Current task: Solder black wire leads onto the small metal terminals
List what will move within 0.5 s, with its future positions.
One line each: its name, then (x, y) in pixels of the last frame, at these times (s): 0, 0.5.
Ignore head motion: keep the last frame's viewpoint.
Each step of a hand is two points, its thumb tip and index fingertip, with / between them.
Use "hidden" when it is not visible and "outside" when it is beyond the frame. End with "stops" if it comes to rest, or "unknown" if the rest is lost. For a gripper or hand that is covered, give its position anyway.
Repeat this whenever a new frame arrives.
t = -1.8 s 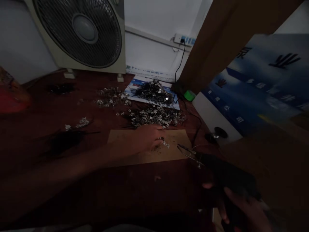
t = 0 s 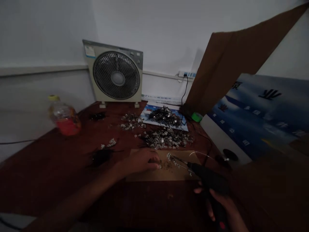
left hand: (159, 167)/(159, 164) (152, 164)/(149, 161)
right hand: (208, 185)/(199, 185) (209, 188)/(198, 191)

